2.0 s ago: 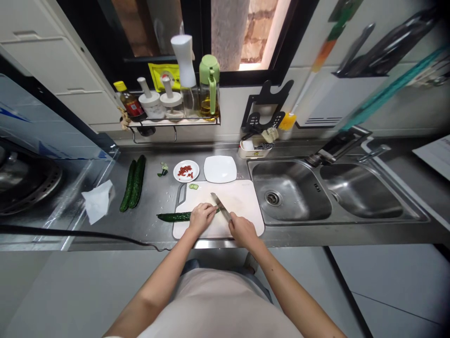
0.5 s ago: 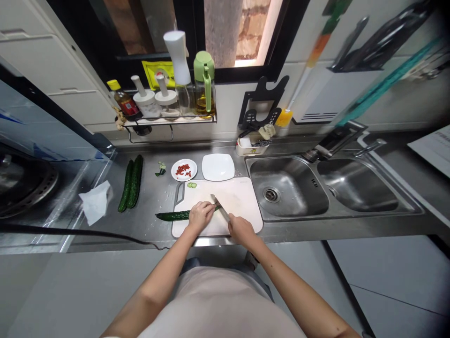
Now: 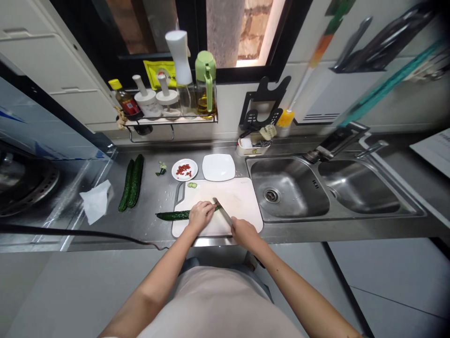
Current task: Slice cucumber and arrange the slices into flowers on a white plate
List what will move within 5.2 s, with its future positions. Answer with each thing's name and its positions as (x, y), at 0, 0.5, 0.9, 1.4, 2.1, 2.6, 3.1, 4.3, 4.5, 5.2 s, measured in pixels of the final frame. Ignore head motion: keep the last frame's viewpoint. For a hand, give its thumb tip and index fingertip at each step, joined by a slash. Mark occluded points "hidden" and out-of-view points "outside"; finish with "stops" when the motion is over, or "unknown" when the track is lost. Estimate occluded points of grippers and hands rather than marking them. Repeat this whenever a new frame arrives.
kitchen knife: (225, 213) (220, 206) (225, 213) (220, 208) (219, 206) (222, 211) (218, 206) (220, 209) (219, 207) (221, 212)
right hand: (234, 226)/(232, 225) (228, 217)/(226, 216) (234, 226)/(232, 225) (229, 219)/(226, 217) (227, 217)/(225, 216) (230, 222)/(228, 222) (226, 217)/(224, 215) (228, 219)/(226, 219) (227, 218)/(225, 217) (229, 224)/(227, 223)

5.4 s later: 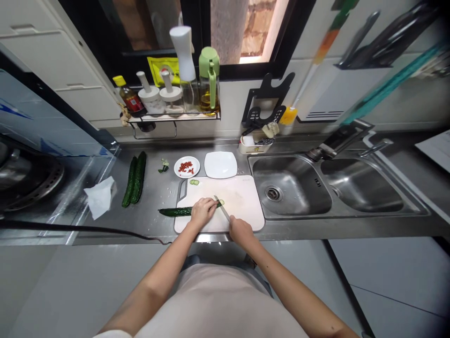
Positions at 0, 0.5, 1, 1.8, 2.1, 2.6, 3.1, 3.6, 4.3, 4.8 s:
kitchen knife: (224, 211) (219, 203) (227, 216) (237, 206) (235, 203) stops
thin cucumber slice: (221, 201) (221, 201) (221, 201) (221, 203) (221, 200) (220, 196) (198, 183) stops
left hand: (216, 205)/(218, 204) (216, 205)/(218, 204) (216, 204)/(218, 203) (222, 205)/(222, 200) (222, 203)/(222, 201) (221, 197)/(221, 198) (199, 183)/(197, 182) (194, 183)/(195, 181) stops
right hand: (233, 224)/(231, 223) (227, 213)/(224, 211) (236, 230)/(234, 228) (244, 218)/(244, 219) (242, 215)/(241, 215) stops

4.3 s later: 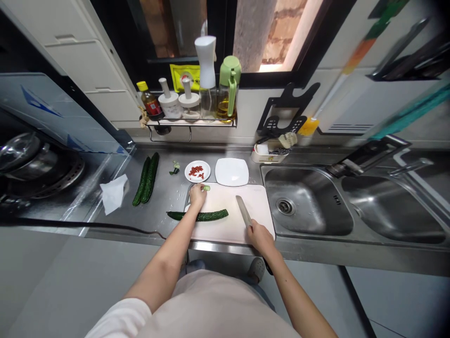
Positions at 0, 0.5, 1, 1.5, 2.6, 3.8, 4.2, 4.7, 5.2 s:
kitchen knife: (244, 212) (244, 212) (244, 213) (234, 212) (231, 215) (227, 209) (232, 219) (230, 214) (232, 221)
left hand: (203, 191)/(204, 186) (202, 191)/(202, 186) (218, 209)/(219, 208) (223, 216)/(225, 213) stops
right hand: (251, 227)/(250, 227) (251, 227)/(250, 227) (251, 226)/(249, 226) (242, 225)/(242, 224) (239, 229)/(238, 227) (234, 221)/(233, 218) (240, 232)/(238, 231) (237, 227)/(236, 225) (240, 233)/(238, 232)

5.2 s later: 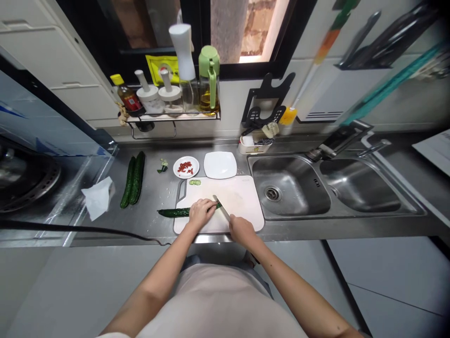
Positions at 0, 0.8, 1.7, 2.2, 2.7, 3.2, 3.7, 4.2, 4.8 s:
kitchen knife: (224, 211) (219, 202) (218, 202) (221, 208) (221, 207) (217, 201) (224, 212) (227, 212) (228, 207)
left hand: (215, 206)/(217, 204) (215, 206)/(217, 204) (215, 207)/(217, 204) (215, 206)/(217, 204) (215, 206)/(217, 204) (215, 206)/(217, 204) (215, 206)/(216, 202) (210, 198)/(212, 194) (218, 203)/(222, 197)
right hand: (232, 222)/(231, 221) (226, 212)/(224, 211) (226, 212)/(223, 210) (229, 218)/(227, 217) (229, 217)/(226, 216) (226, 212)/(224, 211) (233, 225)/(231, 224) (238, 224)/(236, 224) (235, 219)/(235, 214)

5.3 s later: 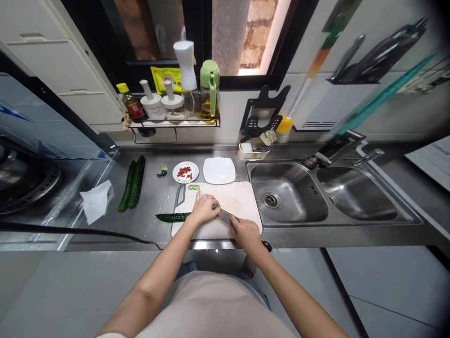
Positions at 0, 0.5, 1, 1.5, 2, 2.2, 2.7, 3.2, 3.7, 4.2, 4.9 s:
kitchen knife: (226, 216) (227, 213) (227, 212) (227, 212) (227, 211) (227, 211) (226, 206) (220, 208) (219, 209) (219, 209) (216, 204)
thin cucumber slice: (217, 206) (205, 193) (199, 187) stops
left hand: (218, 208)/(219, 210) (203, 191)/(205, 192) (197, 187)/(198, 186) (199, 189)/(199, 187) (198, 188)/(199, 186) (198, 192)/(198, 190) (212, 211)/(213, 209) stops
right hand: (232, 226)/(232, 220) (237, 226)/(237, 222) (236, 225)/(236, 221) (236, 225)/(236, 221) (236, 224)/(235, 221) (236, 223)/(236, 221) (233, 218)/(234, 220) (229, 220)/(229, 221) (228, 221)/(228, 222) (228, 222)/(228, 223) (223, 216)/(223, 215)

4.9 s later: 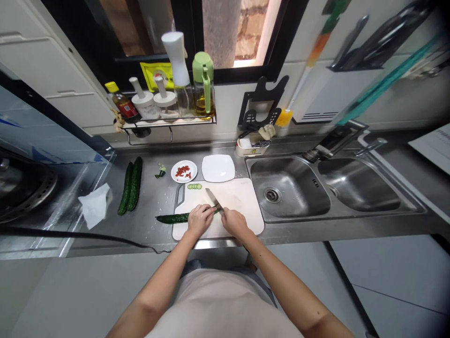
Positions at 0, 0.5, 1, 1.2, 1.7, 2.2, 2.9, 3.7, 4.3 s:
kitchen knife: (217, 203) (223, 213) (220, 210) (218, 206) (224, 215) (218, 209) (221, 214) (218, 208) (222, 217)
right hand: (224, 214)/(224, 213) (231, 226)/(231, 226) (229, 221)/(227, 221) (226, 218)/(225, 218) (232, 228)/(231, 229) (227, 220)/(225, 220) (231, 227)/(230, 227) (225, 219)/(223, 218) (231, 229)/(230, 229)

